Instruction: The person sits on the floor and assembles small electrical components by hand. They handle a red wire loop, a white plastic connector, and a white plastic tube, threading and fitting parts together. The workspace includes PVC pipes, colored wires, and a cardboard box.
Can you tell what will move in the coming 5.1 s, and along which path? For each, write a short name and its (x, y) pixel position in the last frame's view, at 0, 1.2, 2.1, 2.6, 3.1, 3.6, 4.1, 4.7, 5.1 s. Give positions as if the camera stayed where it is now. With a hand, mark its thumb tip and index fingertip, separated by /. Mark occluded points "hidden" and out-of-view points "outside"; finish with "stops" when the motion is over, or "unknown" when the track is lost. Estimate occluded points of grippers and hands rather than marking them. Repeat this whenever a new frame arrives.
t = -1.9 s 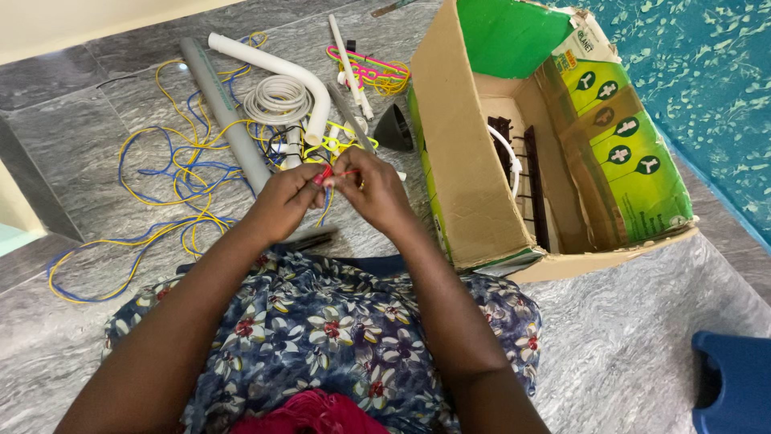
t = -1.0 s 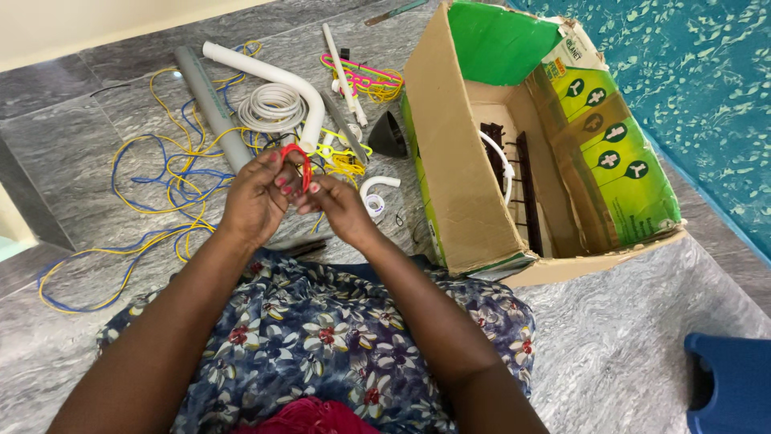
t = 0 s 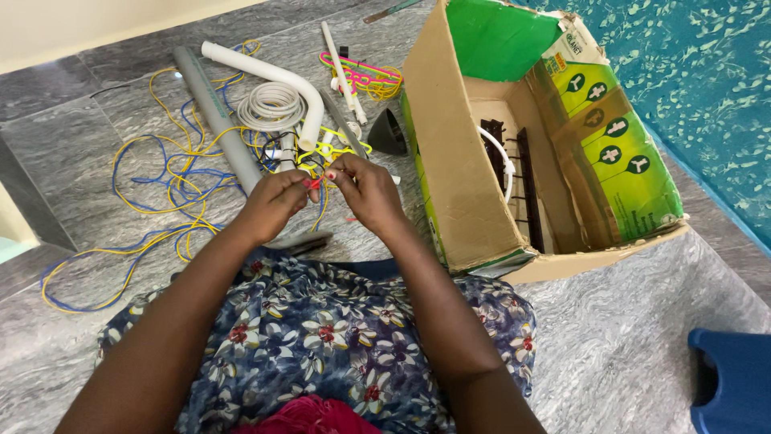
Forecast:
red wire coil: (314, 184) (302, 191) (313, 191) (303, 188) (313, 201) (310, 195) (311, 193) (306, 187) (312, 185)
left hand: (308, 187)/(313, 201) (290, 163)/(302, 170) (302, 173)/(305, 189) (288, 164)/(298, 178) (298, 181)/(307, 198) (290, 170)/(305, 172) (299, 170)/(308, 189) (288, 162)/(296, 182) (291, 164)/(301, 179)
right hand: (329, 172)/(334, 169) (318, 175)/(311, 190) (323, 172)/(320, 189) (323, 186)/(317, 175) (327, 184)/(322, 177) (326, 183)/(315, 179) (317, 203)/(311, 195) (316, 183)/(314, 167) (330, 169)/(319, 167)

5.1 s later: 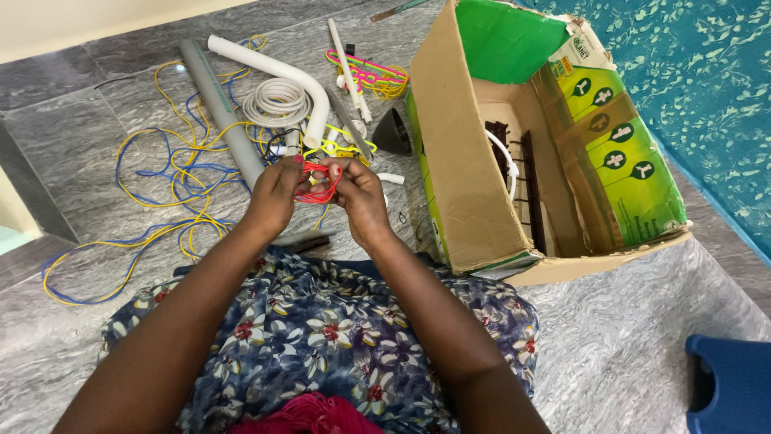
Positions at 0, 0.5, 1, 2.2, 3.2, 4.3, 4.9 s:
red wire coil: (317, 183) (320, 185) (322, 195) (316, 182) (328, 188) (314, 181) (309, 167)
left hand: (296, 162)/(306, 178) (300, 168)/(305, 171) (317, 183)/(315, 178) (302, 168)/(308, 166) (309, 171)/(315, 169) (302, 171)/(303, 164) (288, 159)/(296, 151)

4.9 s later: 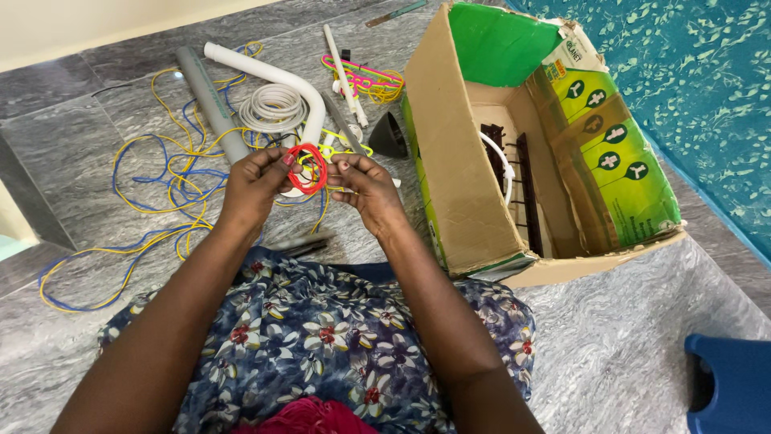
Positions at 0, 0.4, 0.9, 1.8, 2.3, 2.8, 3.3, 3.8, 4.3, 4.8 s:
red wire coil: (306, 169) (311, 166) (319, 175) (318, 176) (322, 189) (319, 191) (318, 195) (314, 203) stops
left hand: (285, 160)/(293, 153) (289, 163)/(296, 155) (307, 172)/(301, 175) (293, 171)/(297, 164) (314, 187)/(306, 182) (303, 189)/(310, 186) (310, 182)/(318, 192) (305, 191)/(299, 191) (298, 187)/(303, 182) (312, 185)/(302, 181)
right hand: (343, 163)/(335, 160) (325, 179)/(329, 159) (331, 176)/(330, 160) (335, 175)/(331, 160) (335, 177)/(328, 164) (331, 179)/(323, 162) (325, 183)/(322, 171) (318, 194)/(320, 185) (324, 194)/(315, 184) (326, 191)/(322, 176)

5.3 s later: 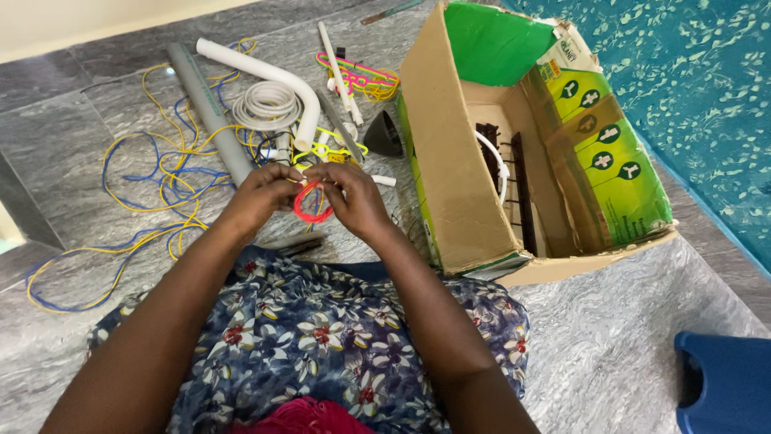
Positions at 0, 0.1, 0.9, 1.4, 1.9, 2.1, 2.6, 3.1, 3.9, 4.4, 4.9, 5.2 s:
red wire coil: (314, 203) (318, 199) (320, 191) (310, 177) (313, 176) (312, 177) (311, 178) (310, 184) (298, 185) (305, 190) (306, 184) (302, 184)
left hand: (296, 185)/(301, 180) (302, 186)/(307, 175) (308, 185)/(315, 185) (292, 171)/(301, 167) (295, 172)/(303, 170) (294, 173)/(305, 172) (295, 170)/(306, 175) (294, 179)/(299, 174) (299, 176)/(289, 171) (301, 179)/(296, 175) (293, 173)/(307, 175) (294, 173)/(303, 162)
right hand: (324, 184)/(310, 170) (328, 182)/(315, 170) (335, 166)/(332, 158) (325, 179)/(323, 158) (326, 174)/(328, 144) (329, 177)/(325, 150) (326, 180)/(322, 148) (321, 183)/(319, 163) (316, 179)/(307, 164) (318, 186)/(319, 173) (317, 178)/(320, 165) (315, 179)/(314, 173)

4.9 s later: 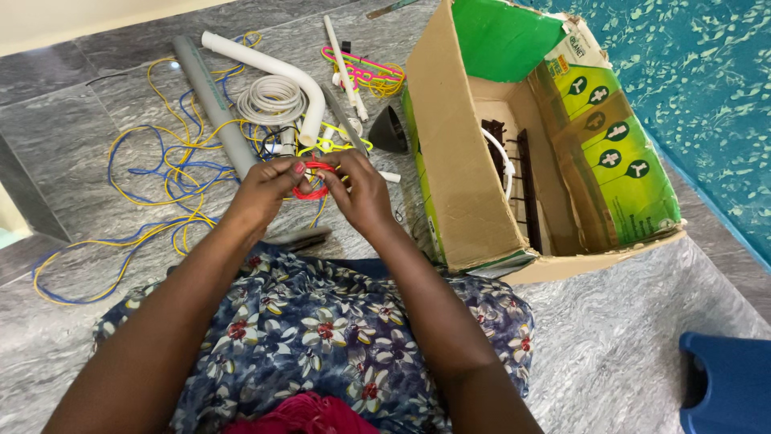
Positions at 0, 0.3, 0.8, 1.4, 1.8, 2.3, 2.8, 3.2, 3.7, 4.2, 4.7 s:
red wire coil: (312, 180) (308, 180) (322, 166) (482, 117) (497, 124) (488, 133) (495, 129) (493, 127) hidden hidden hidden
left hand: (300, 168)/(313, 171) (301, 168)/(309, 158) (275, 143)/(284, 130) (301, 180)/(303, 167) (305, 184)/(306, 175) (309, 189)/(310, 184) (300, 239)/(296, 220) (303, 232)/(300, 215) stops
right hand: (323, 174)/(326, 161) (321, 175)/(320, 168) (343, 161)/(336, 158) (491, 133)/(481, 127) (503, 139)/(488, 121) (486, 135)/(479, 127) (501, 134)/(494, 122) (484, 136)/(489, 123) (509, 135)/(497, 135) (400, 165)/(400, 168) (400, 210)/(404, 207)

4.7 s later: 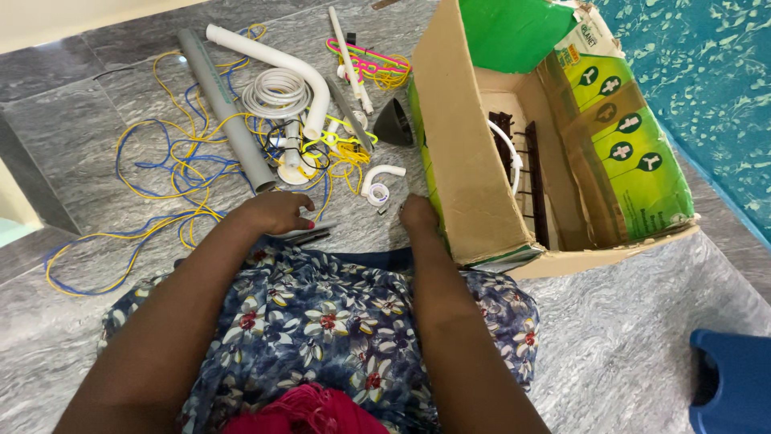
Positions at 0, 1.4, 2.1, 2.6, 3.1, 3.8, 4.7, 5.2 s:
small black wire piece: (401, 209) (317, 173) (318, 172) (311, 163) (318, 167) (311, 154) (314, 157) (317, 157)
small black wire piece: (382, 210) (382, 210) (382, 210) (382, 210) (371, 193) (349, 156) (335, 164) (329, 162)
left hand: (312, 228)/(309, 209) (314, 175)/(309, 172) (317, 177)/(313, 175) (309, 165)/(301, 177) (318, 175)/(308, 180) (304, 160)/(310, 160) (314, 168)/(314, 166) (315, 169)/(317, 165)
right hand: (406, 207)/(409, 204) (324, 167)/(321, 161) (351, 164)/(349, 158) (385, 216)/(397, 208) (382, 216)/(391, 211) (356, 152)/(346, 145) (343, 169)/(339, 156) (340, 169)/(334, 150)

